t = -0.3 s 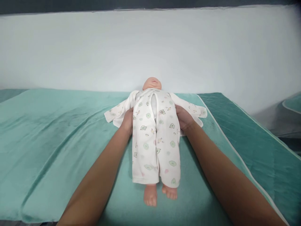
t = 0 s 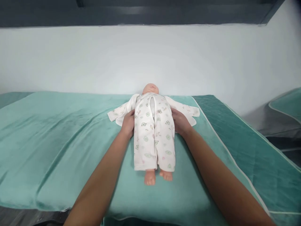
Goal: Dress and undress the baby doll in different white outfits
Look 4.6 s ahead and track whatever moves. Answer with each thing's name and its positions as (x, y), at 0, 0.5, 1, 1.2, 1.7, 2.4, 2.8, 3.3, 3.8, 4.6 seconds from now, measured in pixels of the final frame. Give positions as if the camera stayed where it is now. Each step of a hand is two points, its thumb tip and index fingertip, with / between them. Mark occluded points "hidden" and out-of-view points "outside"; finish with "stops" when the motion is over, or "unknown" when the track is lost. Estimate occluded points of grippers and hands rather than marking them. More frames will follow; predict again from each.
white patterned baby pants: (154, 130) (158, 139) (156, 142) (157, 146) (157, 156) (158, 156) (157, 157) (157, 144) (159, 143) (157, 148)
left hand: (140, 114)/(142, 109) (137, 135)/(138, 130) (141, 176)/(136, 153) (144, 178)/(140, 160) (142, 178)/(145, 177) (142, 174)/(145, 174) (133, 196)/(137, 194) (166, 183)/(170, 176) (163, 166)/(166, 167) (165, 189)/(169, 180)
right hand: (166, 117)/(163, 108) (161, 173)/(155, 161) (156, 173)/(148, 170) (156, 176)/(149, 174) (155, 179)/(152, 165) (158, 187)/(152, 179) (160, 194)/(154, 190) (176, 174)/(172, 168) (179, 168)/(176, 166) (183, 192)/(183, 197)

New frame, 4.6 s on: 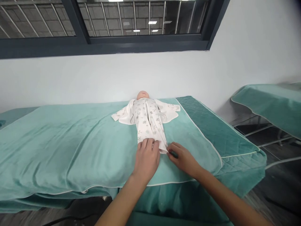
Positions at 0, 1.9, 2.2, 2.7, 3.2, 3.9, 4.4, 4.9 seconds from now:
white patterned baby shirt: (128, 113) (128, 113) (128, 113) (128, 113) (129, 114) (130, 114) (130, 115) (142, 106)
left hand: (158, 150)/(160, 145) (146, 122)/(145, 115) (142, 122)/(142, 118) (136, 126)/(136, 130) (125, 122)/(127, 121) (120, 121)/(119, 121) (121, 117)/(119, 119) (146, 107)/(147, 110)
right hand: (169, 153)/(170, 155) (155, 123)/(151, 117) (154, 125)/(151, 117) (159, 125)/(161, 128) (170, 114)/(170, 114) (153, 104)/(154, 107) (149, 97)/(147, 98) (146, 100)/(145, 98)

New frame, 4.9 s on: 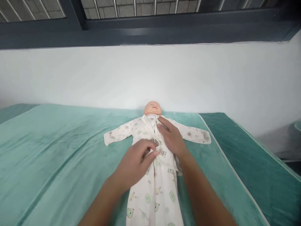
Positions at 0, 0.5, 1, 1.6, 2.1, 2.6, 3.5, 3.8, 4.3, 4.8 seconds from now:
white patterned baby shirt: (149, 133) (156, 141) stops
left hand: (155, 149)/(156, 152) (152, 115)/(158, 115) (149, 115)/(152, 116) (150, 116)/(151, 116) (150, 116)/(152, 116) (152, 115)/(152, 116) (150, 119)/(151, 115) (151, 118)/(152, 114) (152, 116)/(151, 116) (154, 116)/(152, 115)

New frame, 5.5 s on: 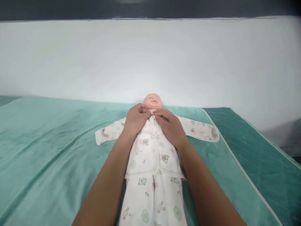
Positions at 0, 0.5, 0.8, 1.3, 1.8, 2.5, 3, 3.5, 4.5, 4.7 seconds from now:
left hand: (151, 115)/(150, 110) (153, 113)/(150, 111) (151, 113)/(156, 113) (149, 115)/(153, 113) (149, 115)/(156, 113) (152, 110)/(154, 117) (155, 113)/(155, 115) (153, 115)/(155, 114) stops

